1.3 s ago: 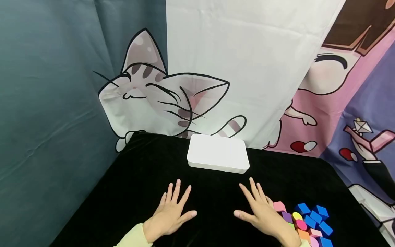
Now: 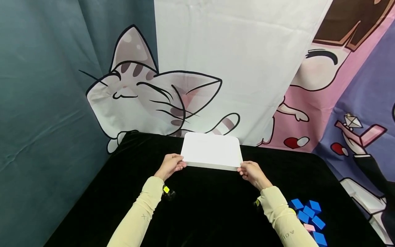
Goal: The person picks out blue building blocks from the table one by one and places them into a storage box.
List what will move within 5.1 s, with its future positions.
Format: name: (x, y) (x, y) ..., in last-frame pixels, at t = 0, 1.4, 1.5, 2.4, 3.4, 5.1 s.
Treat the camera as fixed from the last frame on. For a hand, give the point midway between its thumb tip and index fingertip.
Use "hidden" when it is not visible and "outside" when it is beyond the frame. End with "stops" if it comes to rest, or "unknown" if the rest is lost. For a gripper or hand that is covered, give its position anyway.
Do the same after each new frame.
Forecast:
white storage box: (212, 151) (214, 192) (214, 192) (214, 187) stops
left hand: (183, 159) (172, 205) (172, 205) (176, 198) (177, 186) (177, 185)
right hand: (241, 165) (253, 218) (253, 218) (253, 209) (304, 196) (308, 207)

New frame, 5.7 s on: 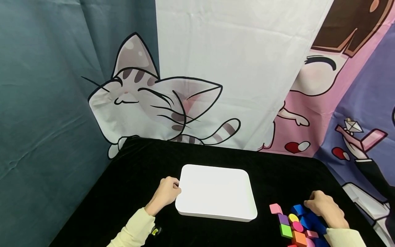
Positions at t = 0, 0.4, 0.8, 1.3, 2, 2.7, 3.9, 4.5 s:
blue cube block: hidden hidden hidden (276, 184) (251, 179) (237, 180) (232, 190) (233, 198)
right hand: (309, 207) (300, 197) (289, 189) (275, 186) (250, 183) (235, 183) (233, 195) (234, 199)

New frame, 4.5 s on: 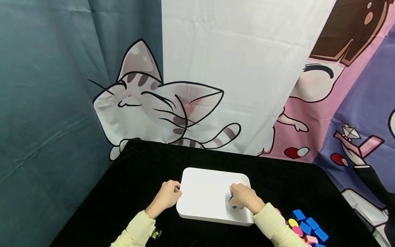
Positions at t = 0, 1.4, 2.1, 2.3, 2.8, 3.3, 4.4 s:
right hand: (234, 202) (258, 183) (281, 201) (286, 205) (294, 211) (293, 216) (293, 216)

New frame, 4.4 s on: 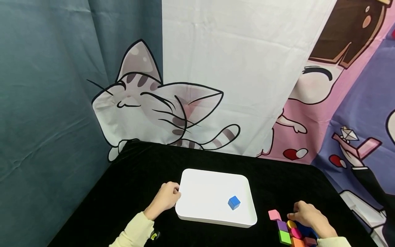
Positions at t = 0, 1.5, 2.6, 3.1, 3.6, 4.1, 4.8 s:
blue cube block: hidden (283, 201) (249, 191) (237, 193) (223, 196) (220, 201) (221, 206)
right hand: (292, 218) (279, 204) (245, 195) (233, 196) (221, 200) (219, 205) (221, 211)

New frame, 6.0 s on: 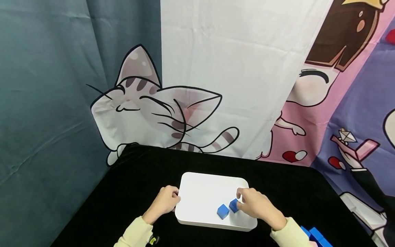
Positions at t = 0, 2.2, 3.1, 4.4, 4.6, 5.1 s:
blue cube block: (315, 233) hidden (313, 230) (313, 221) (312, 218) (307, 211)
right hand: (238, 205) (309, 229) (310, 236) (308, 228) (307, 224) (301, 213)

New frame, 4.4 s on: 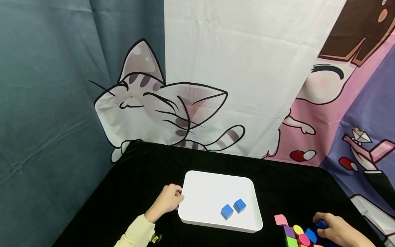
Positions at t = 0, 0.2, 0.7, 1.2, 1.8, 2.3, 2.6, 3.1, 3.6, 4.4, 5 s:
blue cube block: (322, 225) (321, 222) (316, 215) (312, 210) (295, 199) (279, 193) (268, 190) (254, 190) (241, 195) (233, 195) (232, 200)
right hand: (316, 231) (315, 228) (309, 216) (306, 211) (290, 201) (274, 195) (263, 193) (250, 192) (237, 197) (229, 198) (229, 204)

